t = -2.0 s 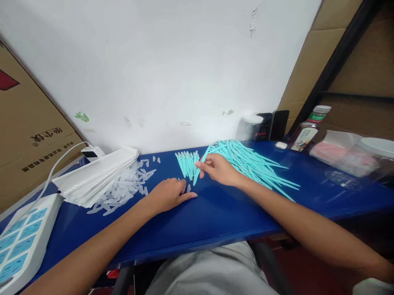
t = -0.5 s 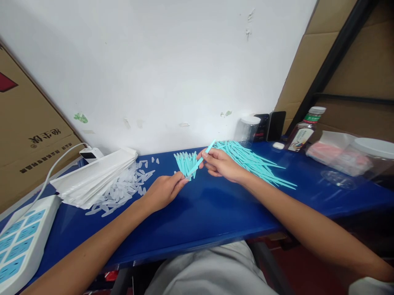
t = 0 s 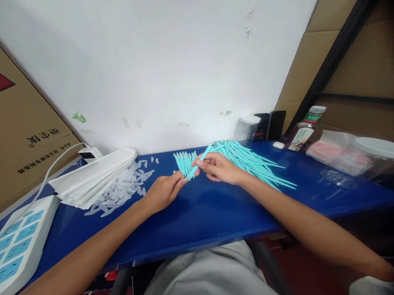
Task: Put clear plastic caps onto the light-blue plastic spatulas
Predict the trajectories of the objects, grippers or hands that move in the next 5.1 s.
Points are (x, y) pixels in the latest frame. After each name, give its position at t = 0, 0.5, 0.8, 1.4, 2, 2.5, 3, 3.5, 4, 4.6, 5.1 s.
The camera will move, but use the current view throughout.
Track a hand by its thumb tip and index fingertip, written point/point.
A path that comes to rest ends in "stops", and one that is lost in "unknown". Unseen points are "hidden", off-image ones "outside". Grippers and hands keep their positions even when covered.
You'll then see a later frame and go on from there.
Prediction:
clear plastic cap: (189, 176) (191, 166) (195, 153) (196, 153) (196, 153) (196, 153) hidden hidden hidden hidden hidden
left hand: (184, 181)/(180, 187) (179, 173)/(180, 179) (182, 175)/(184, 166) (182, 175)/(184, 168) (183, 180)/(181, 184) (182, 180)/(182, 183) (187, 186)/(183, 191) (186, 183)/(190, 186) (190, 186)/(186, 192) (192, 192)/(189, 196) (190, 189)/(187, 193)
right hand: (197, 163)/(192, 168) (198, 155)/(196, 158) (203, 160)/(194, 159) (204, 157)/(197, 156) (235, 153)/(225, 152) (207, 157)/(205, 163) (198, 163)/(195, 169) (195, 169)/(198, 172) (194, 170)/(195, 169) (211, 149)/(211, 151) (235, 157)/(242, 157)

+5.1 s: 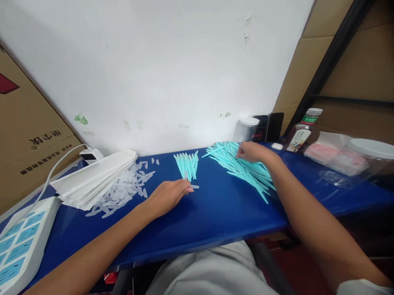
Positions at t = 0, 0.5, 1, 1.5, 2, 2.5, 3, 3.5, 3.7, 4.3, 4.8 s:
light-blue plastic spatula: (238, 154) (209, 171) (210, 167) (208, 166) (203, 177) (205, 157) (193, 167) (196, 170) stops
light-blue plastic spatula: hidden hidden hidden hidden hidden hidden hidden hidden (233, 152) (213, 153) (207, 170)
clear plastic cap: (186, 175) (189, 180) (190, 180) (193, 182) (195, 187) (196, 155) hidden hidden hidden hidden hidden
left hand: (191, 190)/(187, 194) (193, 194)/(188, 196) (194, 195)/(189, 197) (197, 199)/(191, 200) (196, 202)/(193, 204) (185, 177)/(184, 186) (186, 175)/(186, 186) (187, 174)/(186, 180) (185, 174)/(183, 183) (191, 183)/(187, 188) (190, 185)/(186, 191)
right hand: (235, 158)/(241, 158) (206, 169)/(207, 172) (211, 169)/(208, 170) (208, 165)/(206, 166) (201, 179)/(199, 182) (209, 159)/(201, 153) (192, 172)/(189, 170) (198, 173)/(203, 177) (230, 156)/(233, 155) (215, 153)/(214, 154) (209, 172)/(204, 171)

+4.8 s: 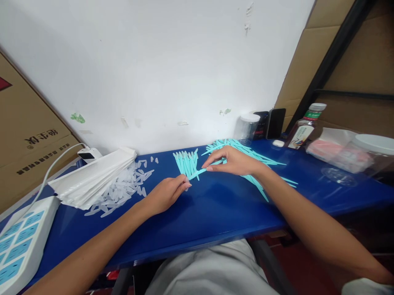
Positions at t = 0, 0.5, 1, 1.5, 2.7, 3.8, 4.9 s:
light-blue plastic spatula: (206, 169) (207, 169) (206, 170) (202, 180) (199, 172) (199, 172) hidden
clear plastic cap: (187, 181) (188, 182) (189, 184) (191, 189) hidden hidden hidden
handful of clear plastic caps: hidden hidden hidden hidden (168, 190) (174, 190) (178, 184)
left hand: (189, 184)/(184, 190) (190, 187)/(185, 192) (191, 188)/(186, 193) (191, 190)/(186, 194) (167, 162)/(169, 173) (179, 175)/(180, 181) (184, 170)/(180, 187)
right hand: (208, 171)/(203, 170) (209, 170)/(204, 169) (209, 171)/(204, 171) (202, 182)/(199, 182) (172, 202)/(182, 204) (174, 205)/(176, 201) (182, 182)/(177, 182)

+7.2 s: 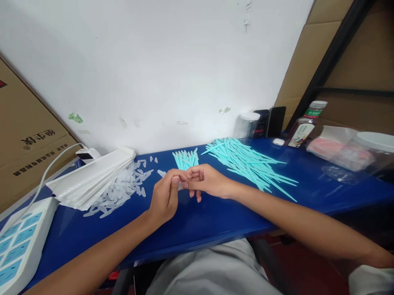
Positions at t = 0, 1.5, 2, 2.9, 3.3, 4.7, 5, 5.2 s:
handful of clear plastic caps: (172, 178) (174, 173) (175, 173) (200, 200) (198, 198) (179, 177) (184, 186) (187, 192)
left hand: (182, 178)/(186, 181) (185, 178)/(188, 188) (175, 173)/(189, 186) (208, 216)/(197, 211) (209, 216)/(198, 211) (185, 190)/(186, 198) (194, 208)/(192, 207) (201, 215)/(194, 211)
right hand: (180, 186)/(182, 184) (192, 171)/(191, 171) (184, 192)/(181, 191) (199, 180)/(191, 181) (194, 191)/(185, 191) (194, 161)/(194, 163) (194, 167)/(196, 165) (197, 164)/(191, 164)

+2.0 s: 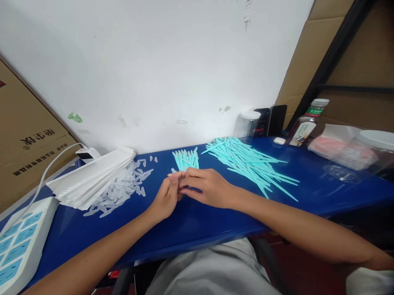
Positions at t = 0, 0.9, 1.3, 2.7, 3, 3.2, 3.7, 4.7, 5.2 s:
handful of clear plastic caps: (174, 173) (200, 199) (198, 198) (178, 177) (183, 186) (186, 192) (186, 191) (186, 189) (172, 176)
left hand: (174, 173)/(189, 186) (208, 216)/(197, 210) (208, 216)/(198, 211) (184, 190)/(186, 197) (194, 208)/(192, 207) (200, 215)/(194, 211) (200, 213)/(193, 209) (200, 210)/(194, 208) (181, 196)/(191, 193)
right hand: (184, 192)/(181, 191) (198, 180)/(190, 181) (193, 190)/(184, 191) (193, 161)/(194, 162) (193, 167)/(196, 165) (196, 164)/(190, 163) (192, 175)/(190, 173) (192, 172)/(186, 173) (182, 206)/(180, 203)

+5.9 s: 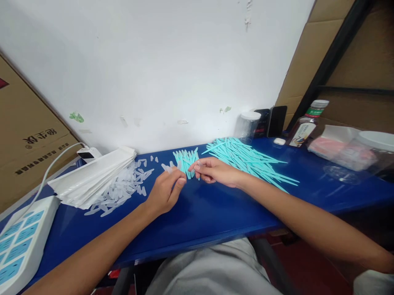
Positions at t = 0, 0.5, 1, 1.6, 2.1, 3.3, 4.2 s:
handful of clear plastic caps: (170, 168) (197, 195) (197, 194) (199, 198) (193, 191) (193, 190) (194, 193)
left hand: (183, 179)/(186, 184) (207, 226)/(199, 215) (209, 225)/(200, 214) (210, 226)/(199, 218) (205, 215)/(195, 208) (205, 216)/(194, 209) (207, 221)/(196, 214)
right hand: (193, 167)/(191, 173) (194, 169)/(195, 172) (193, 175)/(189, 183) (190, 186)/(183, 186) (195, 169)/(190, 171) (194, 177)/(188, 174) (194, 184)/(185, 187)

